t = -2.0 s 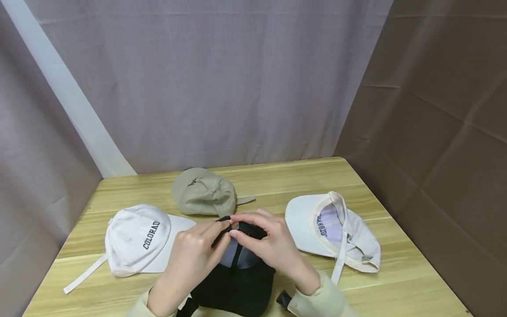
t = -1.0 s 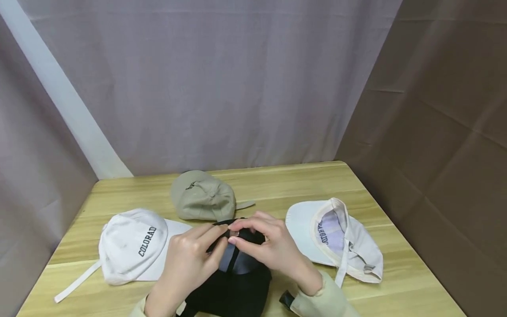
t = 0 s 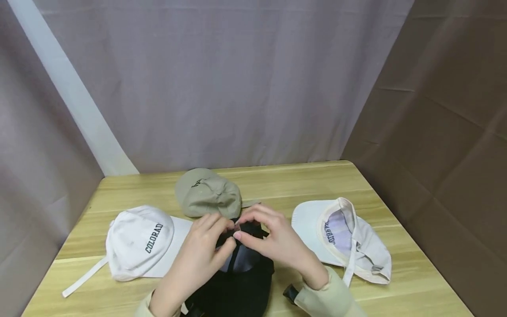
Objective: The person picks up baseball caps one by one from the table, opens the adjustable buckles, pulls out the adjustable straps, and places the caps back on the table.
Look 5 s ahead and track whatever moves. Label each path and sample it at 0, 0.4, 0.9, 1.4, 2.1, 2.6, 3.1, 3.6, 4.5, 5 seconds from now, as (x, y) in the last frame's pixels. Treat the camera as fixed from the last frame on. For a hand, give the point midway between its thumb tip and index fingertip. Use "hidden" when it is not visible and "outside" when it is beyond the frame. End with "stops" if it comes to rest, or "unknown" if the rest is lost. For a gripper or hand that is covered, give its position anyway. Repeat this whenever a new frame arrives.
black baseball cap: (235, 275) (238, 276) (233, 276) (240, 272) (243, 275) (239, 278) (239, 279) (242, 283) (238, 297) (239, 294)
left hand: (242, 232) (249, 241) (247, 237) (254, 229) (252, 235) (247, 236) (251, 243) (248, 248) (245, 262) (251, 261)
right hand: (246, 230) (248, 234) (253, 233) (257, 227) (261, 231) (254, 235) (253, 232) (251, 245) (251, 258) (252, 260)

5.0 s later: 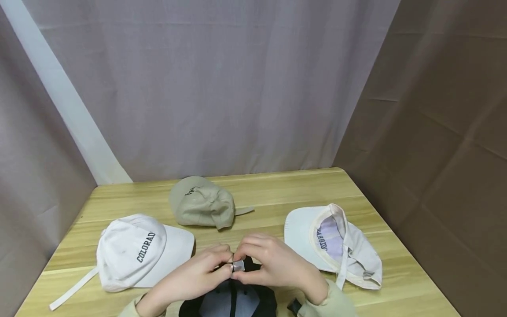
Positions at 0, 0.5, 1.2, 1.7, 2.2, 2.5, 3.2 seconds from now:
black baseball cap: (230, 301) (229, 302) (234, 306) (234, 290) (234, 287) stops
left hand: (242, 268) (236, 271) (243, 278) (248, 256) (243, 248) (245, 247) (235, 245)
right hand: (243, 267) (247, 268) (251, 276) (250, 252) (249, 246) stops

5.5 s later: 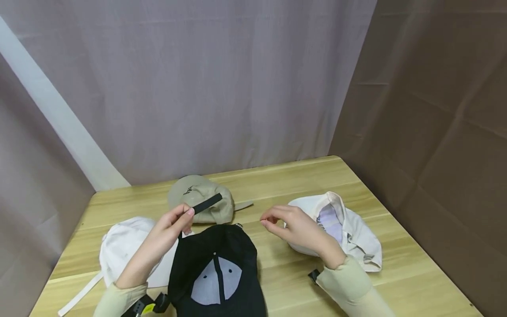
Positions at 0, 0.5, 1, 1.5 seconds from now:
black baseball cap: (215, 276) (212, 275) (211, 282) (245, 264)
left hand: (202, 218) (208, 232) (188, 252) (231, 227)
right hand: (270, 223) (251, 245) (252, 259) (278, 231)

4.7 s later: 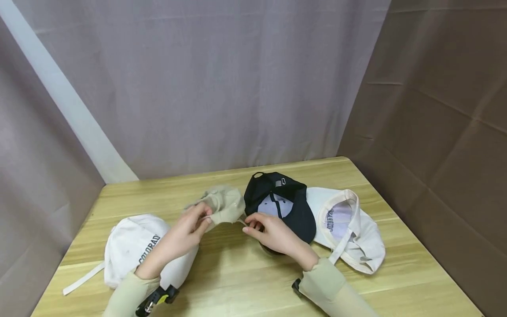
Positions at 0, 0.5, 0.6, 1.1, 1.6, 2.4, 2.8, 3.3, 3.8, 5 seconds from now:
khaki baseball cap: (219, 205) (219, 194) (218, 196) (218, 198) (219, 194) (215, 196) (215, 197) (214, 197) (217, 196) (220, 196)
left hand: (221, 219) (212, 196) (211, 196) (212, 198) (215, 203) (236, 219) (235, 219) (231, 223) (229, 219) (233, 215)
right hand: (253, 225) (250, 210) (247, 209) (251, 199) (251, 203) (249, 211) (248, 211) (245, 214) (247, 212) (273, 198)

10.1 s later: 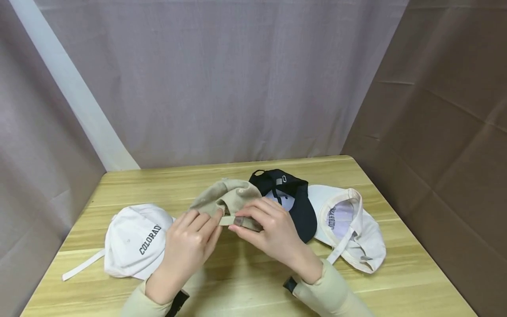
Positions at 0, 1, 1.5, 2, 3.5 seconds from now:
khaki baseball cap: (225, 199) (224, 200) (220, 201) (220, 218) (218, 216)
left hand: (230, 215) (232, 217) (206, 215) (207, 232) (225, 250)
right hand: (242, 222) (245, 222) (258, 220) (262, 234) (254, 245)

